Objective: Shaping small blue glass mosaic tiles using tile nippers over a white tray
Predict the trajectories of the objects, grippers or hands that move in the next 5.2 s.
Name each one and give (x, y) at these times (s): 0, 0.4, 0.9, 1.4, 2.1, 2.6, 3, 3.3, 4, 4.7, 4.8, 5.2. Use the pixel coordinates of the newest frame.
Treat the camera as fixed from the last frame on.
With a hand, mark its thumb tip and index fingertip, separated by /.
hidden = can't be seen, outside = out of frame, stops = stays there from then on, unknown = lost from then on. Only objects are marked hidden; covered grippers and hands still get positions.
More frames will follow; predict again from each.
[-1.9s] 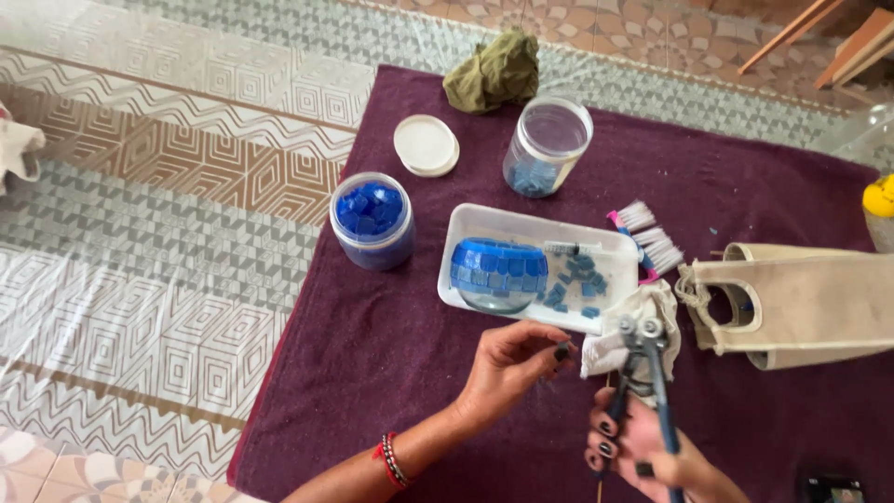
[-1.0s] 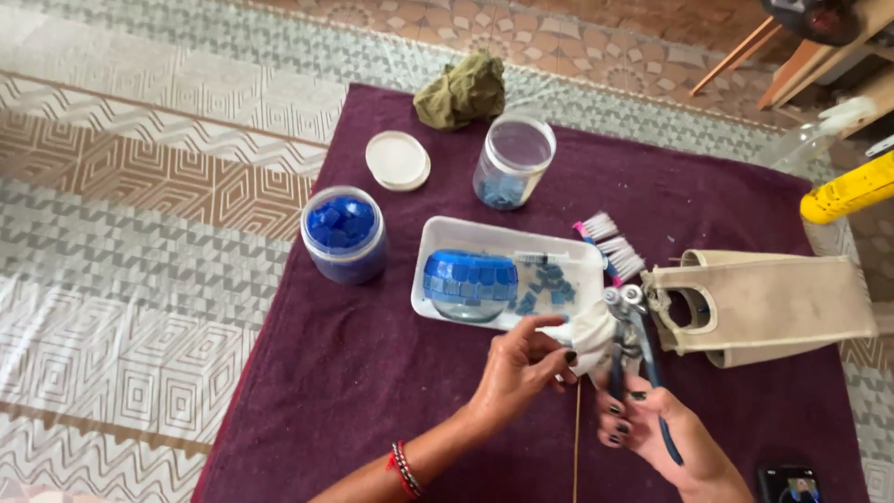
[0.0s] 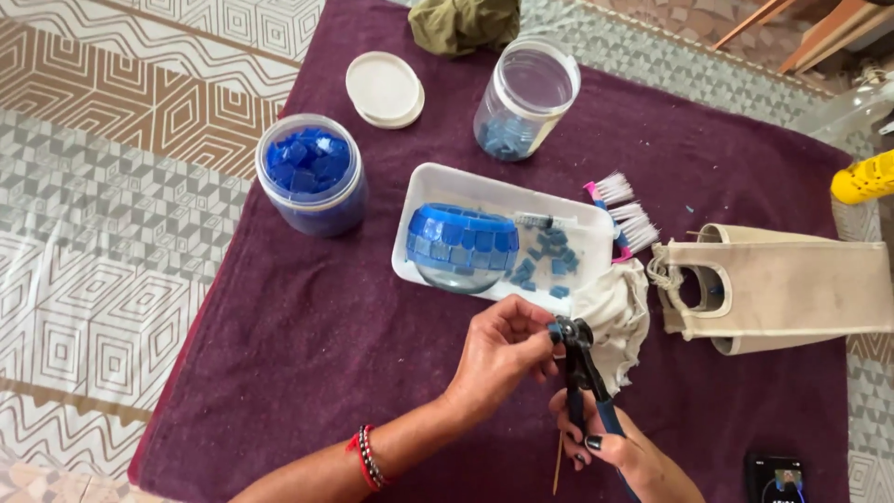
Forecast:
right hand: (589, 432)/(550, 411) (590, 425)/(548, 410) (584, 428)/(551, 400) (578, 420)/(548, 395) (570, 423)/(549, 419) (572, 434)/(545, 421) (571, 435)/(540, 419) (567, 436)/(548, 430) (569, 433)/(548, 425) (568, 429)/(536, 419) (572, 429)/(537, 409) (570, 428)/(539, 409)

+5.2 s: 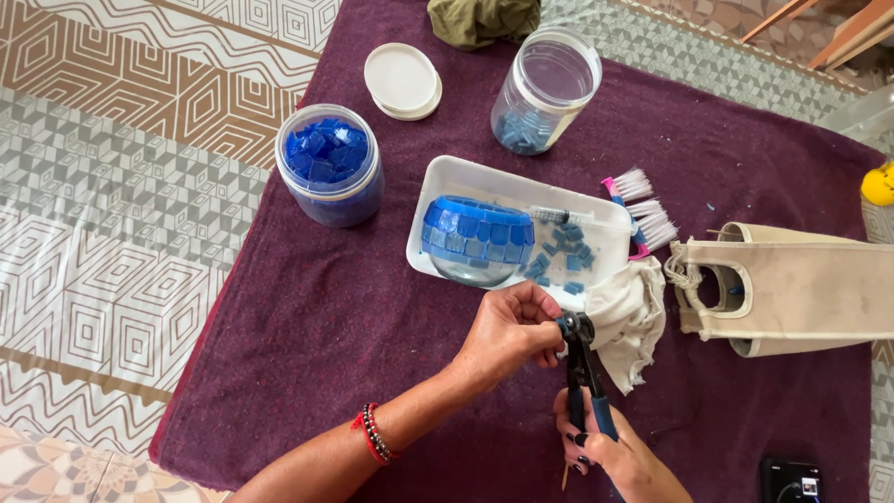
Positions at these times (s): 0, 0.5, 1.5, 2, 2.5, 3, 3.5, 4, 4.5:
tile nippers with dark blue handles: (584, 365) (583, 366) (688, 349) (688, 319) (667, 318) (603, 362) (596, 367) (590, 364) (590, 361)
small blue glass tile: (563, 321) (563, 322) (582, 357) (587, 338) (574, 314) (564, 312) stops
left hand: (559, 334)/(557, 319) (562, 332)/(558, 321) (570, 360)/(572, 349) (589, 346)/(592, 320) (567, 309)/(569, 309) (561, 321)/(563, 308) (568, 328)/(566, 320) (566, 326)/(561, 319) (565, 323)/(559, 318)
right hand: (582, 424)/(550, 404) (577, 432)/(555, 422) (609, 373)/(626, 376) (598, 347)/(621, 343) (617, 378)/(616, 361) (596, 426)/(568, 398) (594, 423)/(568, 405) (586, 422)/(560, 407) (586, 421)/(566, 412)

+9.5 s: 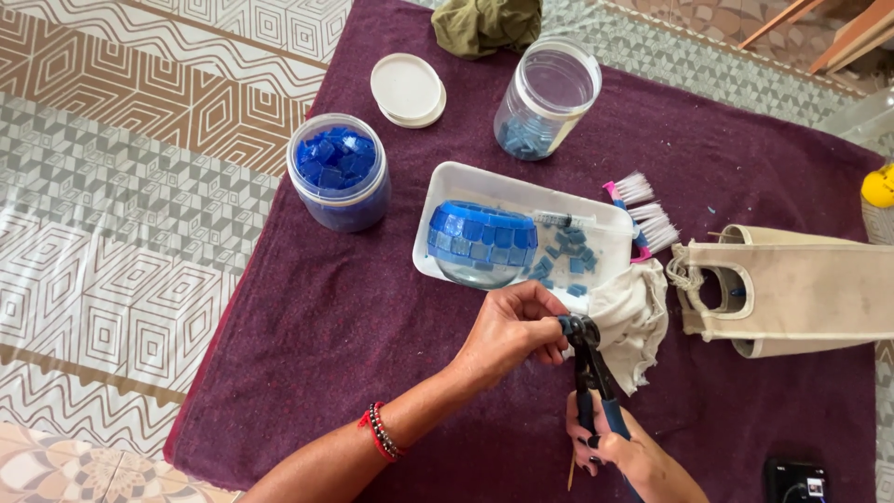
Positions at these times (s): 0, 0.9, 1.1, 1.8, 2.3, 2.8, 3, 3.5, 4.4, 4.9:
tile nippers with dark blue handles: (592, 367) (610, 359) (606, 360) (606, 370) (599, 367) (596, 369) stops
left hand: (561, 331)/(562, 320) (573, 326)/(580, 310) (568, 323)/(570, 312) (566, 330)/(565, 321) (564, 329)/(565, 319) (561, 332)/(563, 320) stops
right hand: (592, 429)/(561, 415) (607, 420)/(576, 386) (603, 420)/(571, 403) (613, 432)/(581, 411) (602, 429)/(575, 414) (599, 431)/(577, 422) (598, 429)/(574, 418) stops

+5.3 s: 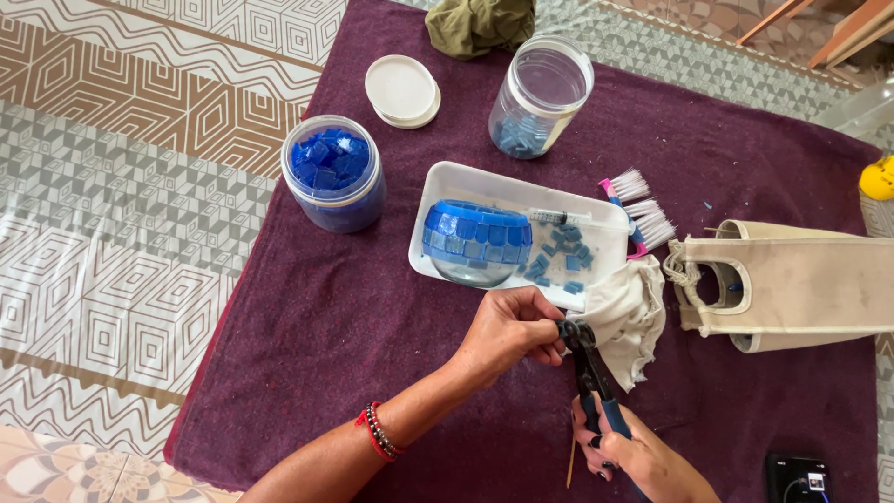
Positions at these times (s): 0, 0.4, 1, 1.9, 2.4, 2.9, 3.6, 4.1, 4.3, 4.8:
tile nippers with dark blue handles: (591, 370) (604, 367) (614, 360) (600, 370) (599, 372) (600, 372) (598, 372) (601, 376) (603, 380) (611, 369)
left hand: (556, 332)/(559, 324) (574, 324)/(572, 323) (558, 318)/(552, 310) (562, 328)/(563, 319) (560, 334)/(565, 324) (561, 333)/(567, 324) (561, 332)/(563, 323) (561, 337)/(564, 330) (562, 340)/(568, 334) (576, 321)/(580, 321)
right hand: (595, 430)/(569, 419) (610, 420)/(581, 407) (611, 424)/(577, 401) (610, 430)/(586, 402) (610, 437)/(582, 414) (612, 440)/(598, 441) (610, 437)/(575, 411) (613, 437)/(572, 418) (624, 444)/(613, 403) (624, 430)/(581, 406)

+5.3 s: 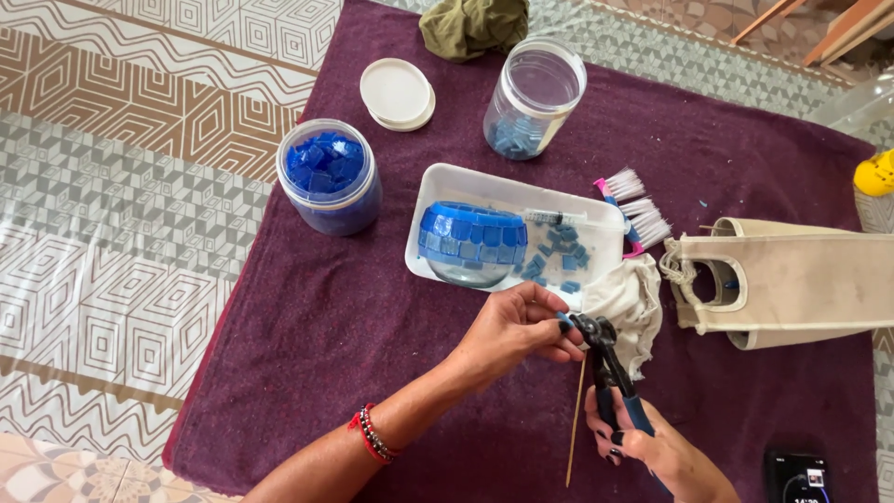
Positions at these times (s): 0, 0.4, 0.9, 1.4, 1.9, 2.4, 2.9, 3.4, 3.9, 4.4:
tile nippers with dark blue handles: (609, 367) (603, 370) (597, 364) (595, 363) (594, 365) (599, 366) (594, 366) stops
right hand: (621, 431)/(580, 410) (617, 432)/(580, 411) (601, 427)/(568, 413) (602, 430)/(565, 421) (600, 429)/(568, 410) (596, 436)/(572, 414) (606, 435)/(559, 412) (606, 440)/(557, 413) (595, 447)/(559, 415) (596, 437)/(557, 414)

